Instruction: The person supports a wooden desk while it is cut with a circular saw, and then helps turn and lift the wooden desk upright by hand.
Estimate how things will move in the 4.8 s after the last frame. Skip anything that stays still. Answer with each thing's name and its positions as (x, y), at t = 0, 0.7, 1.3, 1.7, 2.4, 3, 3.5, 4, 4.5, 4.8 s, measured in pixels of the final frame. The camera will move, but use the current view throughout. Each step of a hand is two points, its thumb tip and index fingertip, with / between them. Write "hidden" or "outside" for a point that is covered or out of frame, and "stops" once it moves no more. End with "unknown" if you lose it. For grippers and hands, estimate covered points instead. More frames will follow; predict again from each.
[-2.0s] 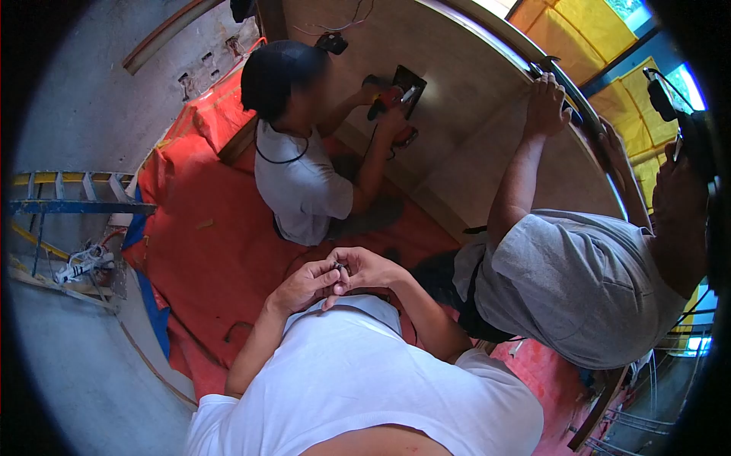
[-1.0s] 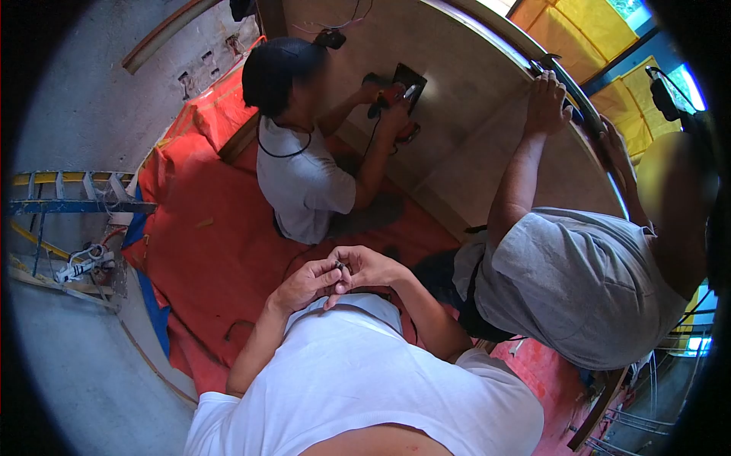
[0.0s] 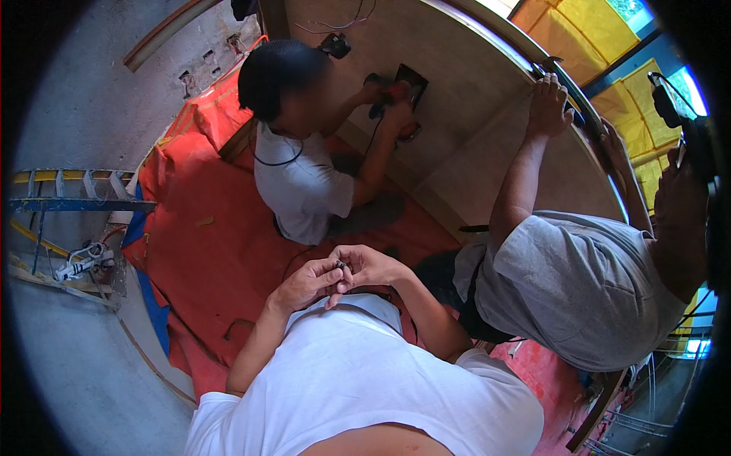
bunch of small dark screws: (340, 264) (340, 256) (338, 238) (322, 239) (327, 253) (336, 261) (334, 263) (336, 268) (325, 271) (321, 266)
single small screw: hidden hidden (345, 240) (367, 209) hidden hidden hidden hidden hidden hidden
left hand: (338, 271)/(348, 280) (341, 258)/(348, 264) (339, 242)/(349, 246) (325, 242)/(334, 245) (330, 257)/(337, 260) (339, 264)/(346, 271) (339, 266)/(346, 272) (339, 273)/(344, 278) (330, 276)/(335, 280) (324, 270)/(329, 272)
right hand: (340, 290)/(330, 271) (346, 256)/(342, 247) (350, 237)/(350, 228) (372, 208)/(376, 202) (346, 237)/(342, 231) (339, 260)/(335, 255) (339, 262)/(335, 258) (341, 267)/(338, 265) (331, 270)/(326, 266) (327, 265)/(322, 261)

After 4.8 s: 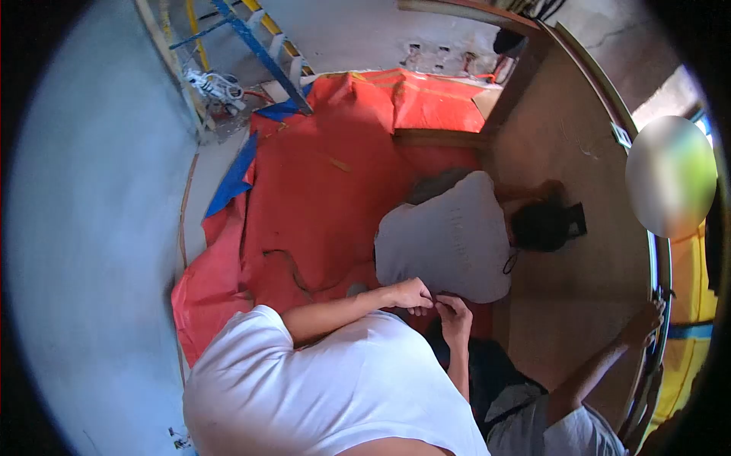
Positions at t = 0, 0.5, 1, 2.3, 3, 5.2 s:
bunch of small dark screws: (433, 300) (436, 303) (436, 301) (419, 299) (422, 311) (451, 402)
left hand: (431, 305)/(430, 308) (433, 305)/(433, 307) (432, 305)/(428, 308) (426, 304)/(421, 307) (418, 310)/(414, 314) unknown
right hand: (440, 305)/(439, 299) (441, 306)/(441, 302) (440, 305)/(440, 300) (432, 437)/(425, 425) (422, 316)/(429, 308) (448, 402)/(449, 402)

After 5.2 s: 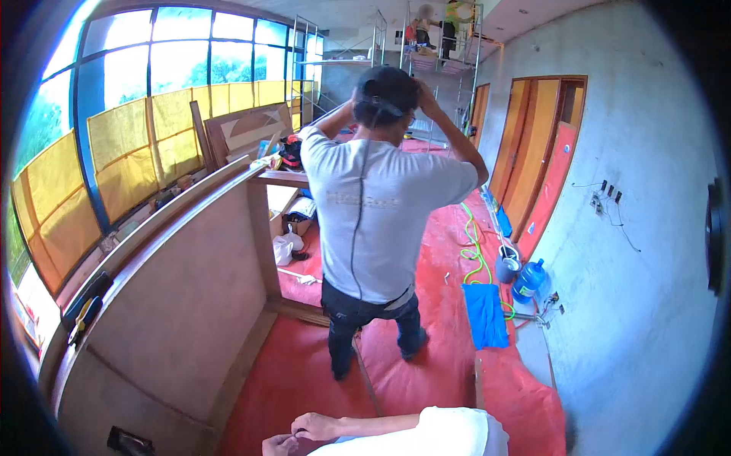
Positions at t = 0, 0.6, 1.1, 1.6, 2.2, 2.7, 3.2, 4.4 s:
bunch of small dark screws: (295, 434) (294, 435) (297, 432) (293, 433) (294, 434) (294, 435) (295, 435) (287, 452)
right hand: (298, 436)/(296, 434) (297, 436)/(294, 434) (302, 434)/(300, 431) (298, 435)/(296, 433) (298, 436)/(296, 435) (298, 437)/(295, 435) (299, 436)/(296, 435) (290, 449)/(286, 448)

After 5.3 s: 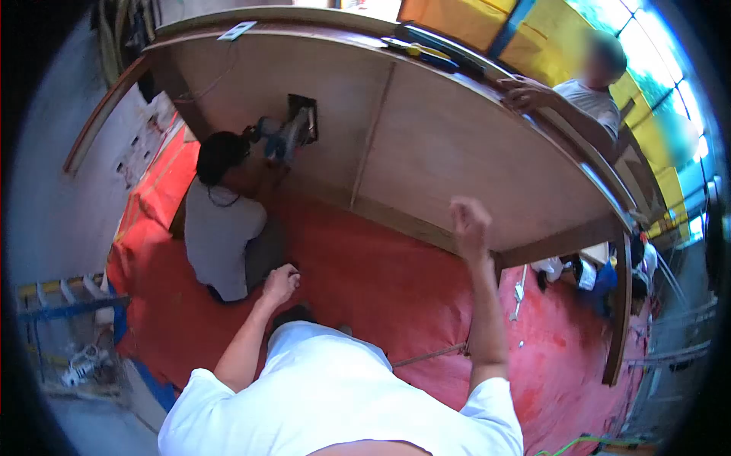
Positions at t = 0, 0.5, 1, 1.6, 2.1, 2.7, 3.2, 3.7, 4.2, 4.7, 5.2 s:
left hand: (296, 277)/(297, 277) (259, 343)/(261, 350) (272, 300)/(271, 303) (272, 307)/(268, 303) (270, 301)/(271, 303) (273, 308)/(273, 310) (274, 305)/(276, 307) (273, 304)/(274, 296) (275, 303)/(275, 302) stops
right hand: (456, 208)/(456, 203) (449, 55)/(456, 44) (440, 52)/(450, 47) (441, 49)/(448, 51) (444, 53)/(453, 55) stops

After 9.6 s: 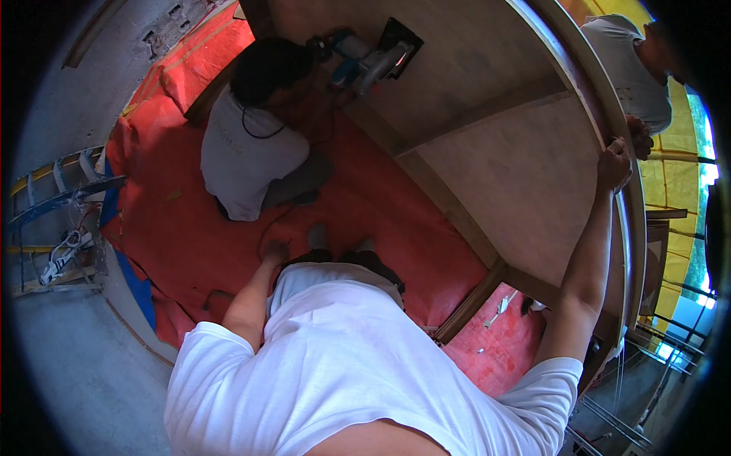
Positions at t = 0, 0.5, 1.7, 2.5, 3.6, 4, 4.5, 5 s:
left hand: (286, 252)/(285, 253) (302, 231)/(300, 228) (340, 219)/(341, 221) (343, 225)/(344, 227) stops

